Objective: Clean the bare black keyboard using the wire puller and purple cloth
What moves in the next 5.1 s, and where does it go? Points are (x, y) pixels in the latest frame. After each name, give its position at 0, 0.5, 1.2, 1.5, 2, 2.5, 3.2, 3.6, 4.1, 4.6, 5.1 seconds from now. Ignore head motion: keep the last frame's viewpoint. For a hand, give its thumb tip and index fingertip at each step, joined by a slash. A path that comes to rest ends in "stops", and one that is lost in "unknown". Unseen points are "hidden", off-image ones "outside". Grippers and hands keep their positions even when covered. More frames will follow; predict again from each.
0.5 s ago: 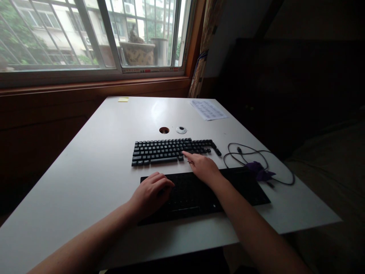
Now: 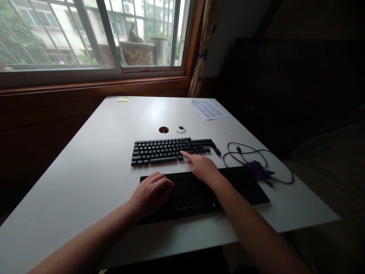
wire keycap puller: (190, 163) (195, 160) (192, 162) (192, 162) (193, 162) (189, 168) (188, 169) (188, 169) (225, 155) (238, 202) (231, 205)
right hand: (190, 162)/(182, 151) (194, 158)/(187, 148) (194, 161)/(186, 152) (194, 161)/(186, 152) (194, 160)/(187, 151) (190, 165)/(178, 158) (189, 166)/(178, 159) (189, 166)/(178, 158) (216, 149)/(210, 157) (227, 193)/(227, 203) (222, 195)/(228, 207)

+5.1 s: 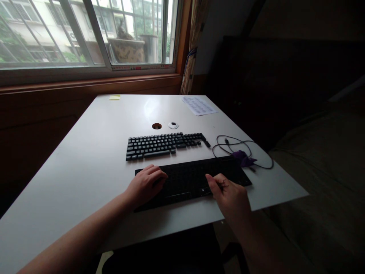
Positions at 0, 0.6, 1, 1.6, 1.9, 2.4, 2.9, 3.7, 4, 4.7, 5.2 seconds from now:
wire keycap puller: (216, 186) (216, 186) (215, 185) (214, 185) (204, 176) (182, 174) (188, 178) (188, 190) (187, 190) (187, 153) (189, 157)
black keycap: hidden hidden (204, 190) (204, 188) (187, 180) (164, 177) (160, 176) (166, 178) (167, 177) (181, 152) (180, 153)
right hand: (208, 178)/(214, 189) (212, 178)/(214, 188) (211, 173)/(213, 184) (215, 172)/(215, 182) (207, 165)/(204, 173) (187, 166)/(184, 171) (196, 170)/(191, 175) (174, 184)/(168, 175) (172, 183)/(167, 176) (183, 154)/(182, 152) (185, 156)/(181, 152)

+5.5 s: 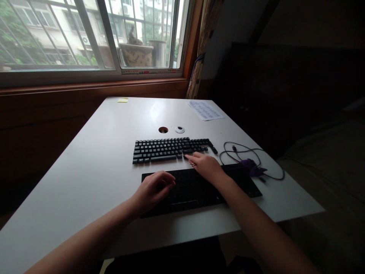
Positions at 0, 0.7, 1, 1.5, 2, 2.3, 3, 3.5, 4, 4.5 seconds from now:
wire keycap puller: (194, 165) (192, 164) (192, 163) (207, 157) (235, 195) (230, 197) (227, 194) (234, 194) (218, 187) (194, 185)
black keycap: hidden hidden hidden hidden hidden hidden (217, 198) (219, 197) (200, 191) (178, 190)
left hand: (172, 186)/(175, 182) (171, 186)/(175, 181) (171, 186)/(175, 181) (171, 187)/(176, 186) (175, 196)/(181, 195) (175, 197)/(181, 196) (175, 196)/(180, 197) (175, 196)/(180, 197) (178, 198)/(182, 191) (178, 196)/(179, 188)
right hand: (190, 161)/(186, 156) (189, 161)/(185, 155) (189, 161)/(185, 154) (205, 155)/(199, 152) (240, 183)/(233, 187) (226, 192)/(226, 196) (230, 183)/(228, 190) (238, 184)/(233, 191) (227, 178)/(220, 183) (203, 176)/(196, 180)

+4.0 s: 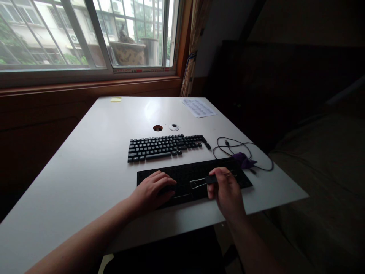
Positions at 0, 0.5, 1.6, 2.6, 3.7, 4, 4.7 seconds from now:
wire keycap puller: (210, 180) (187, 179) (199, 195) (199, 197) (191, 196) (196, 160) (195, 155)
black keycap: (193, 184) (172, 184) (172, 187) (173, 187) (171, 183) (189, 157) (187, 155)
left hand: (173, 192)/(176, 186) (171, 190)/(173, 182) (171, 192)/(172, 185) (170, 193)/(173, 185) (168, 179)/(173, 180) (167, 180)/(171, 181) (168, 188)/(175, 188)
right hand: (218, 170)/(212, 175) (195, 170)/(189, 173) (190, 190)/(181, 181) (185, 188)/(179, 179) (180, 186)/(175, 179) (194, 160)/(191, 157) (194, 155)/(188, 150)

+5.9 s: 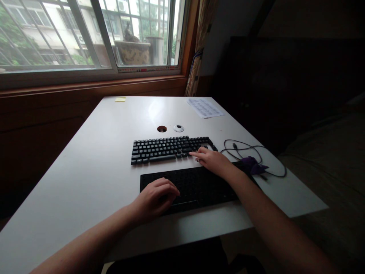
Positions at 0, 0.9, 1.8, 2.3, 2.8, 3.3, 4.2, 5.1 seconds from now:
wire keycap puller: (199, 160) (194, 161) (195, 160) (196, 160) (197, 160) (197, 160) (237, 192) (236, 192)
right hand: (200, 160)/(190, 153) (194, 162)/(185, 153) (194, 160)/(186, 152) (195, 161)/(188, 153) (195, 161)/(189, 153) (196, 160)/(189, 151) (237, 183)/(232, 185) (237, 182)/(234, 189)

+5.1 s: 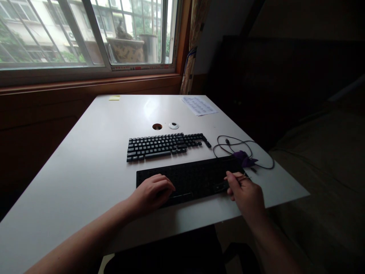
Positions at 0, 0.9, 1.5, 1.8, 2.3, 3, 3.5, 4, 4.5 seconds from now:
wire keycap puller: (227, 183) (217, 177) (190, 173) (187, 172) (193, 174) (191, 190) (188, 193) (226, 165) (246, 164)
black keycap: (218, 187) (204, 181) (174, 184) (168, 178) (167, 177) (171, 180) (170, 181) (217, 160) hidden
left hand: (170, 191)/(175, 193) (169, 189)/(175, 190) (172, 190)/(173, 180) (168, 184)/(168, 178) (168, 182)/(170, 176) (171, 186)/(170, 182) (170, 187)/(171, 178) (167, 185)/(169, 180) (169, 187)/(173, 181)
right hand: (228, 174)/(226, 180) (217, 167)/(214, 173) (194, 163)/(189, 170) (190, 161)/(185, 168) (186, 172)/(179, 171) (176, 186)/(174, 180) (175, 186)/(173, 181) (219, 163)/(217, 161) (240, 159)/(241, 157)

